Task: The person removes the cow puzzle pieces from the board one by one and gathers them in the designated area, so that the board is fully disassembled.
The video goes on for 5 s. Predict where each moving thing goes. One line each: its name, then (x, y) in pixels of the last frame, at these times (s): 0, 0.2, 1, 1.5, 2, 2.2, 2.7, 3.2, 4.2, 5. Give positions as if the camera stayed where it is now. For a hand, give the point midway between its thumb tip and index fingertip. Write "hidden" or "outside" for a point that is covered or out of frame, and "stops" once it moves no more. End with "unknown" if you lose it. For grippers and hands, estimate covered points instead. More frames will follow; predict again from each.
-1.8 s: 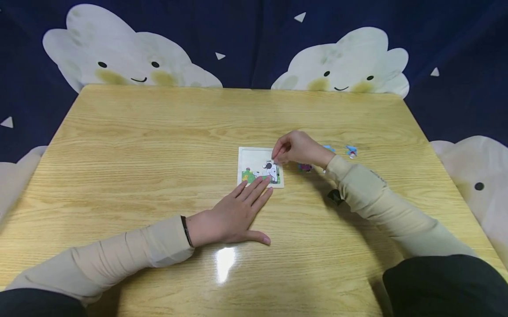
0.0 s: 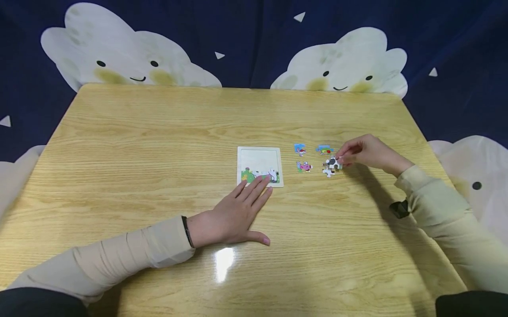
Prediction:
white puzzle piece with black cow spots: (334, 163) (346, 168) (350, 170) stops
green and yellow corner puzzle piece: (247, 175) (247, 175) (247, 175) (247, 175) (247, 175) (247, 175) (247, 175) (248, 176) (248, 176) (281, 172)
right hand: (340, 160) (351, 165) (354, 168) (354, 166) (321, 160) (295, 160) (255, 166) (251, 166) (250, 170) (283, 166)

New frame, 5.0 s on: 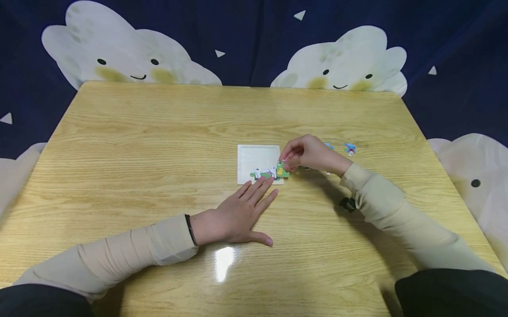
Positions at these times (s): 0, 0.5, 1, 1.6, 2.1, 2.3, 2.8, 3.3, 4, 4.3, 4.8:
green and yellow corner puzzle piece: (282, 170) (305, 182) (308, 186) stops
green edge puzzle piece with cow legs: (259, 174) (259, 174) (259, 174) (259, 174) (259, 174) (259, 174) (259, 175) (259, 176) (259, 175) (259, 176) (281, 171)
right hand: (284, 164) (306, 177) (308, 182) (307, 179) (278, 166) (266, 166) (262, 169) (261, 171) (261, 170) (262, 171) (285, 166)

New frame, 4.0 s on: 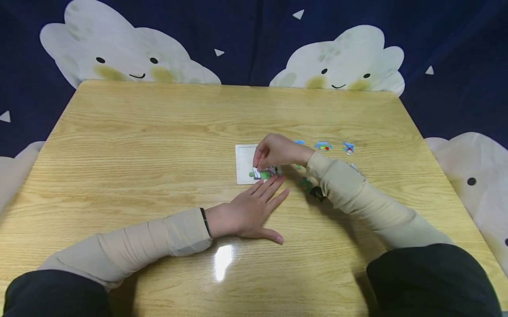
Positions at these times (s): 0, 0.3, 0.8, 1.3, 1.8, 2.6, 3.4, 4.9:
green edge puzzle piece with cow legs: (258, 173) (258, 174) (280, 170) (317, 178) (330, 185) stops
white and green corner puzzle piece: (273, 172) (273, 172) (273, 172) (273, 172) (273, 172) (273, 172) (273, 170) (291, 167)
right hand: (260, 169) (261, 169) (283, 165) (319, 172) (331, 180) (323, 176) (275, 162) (295, 161)

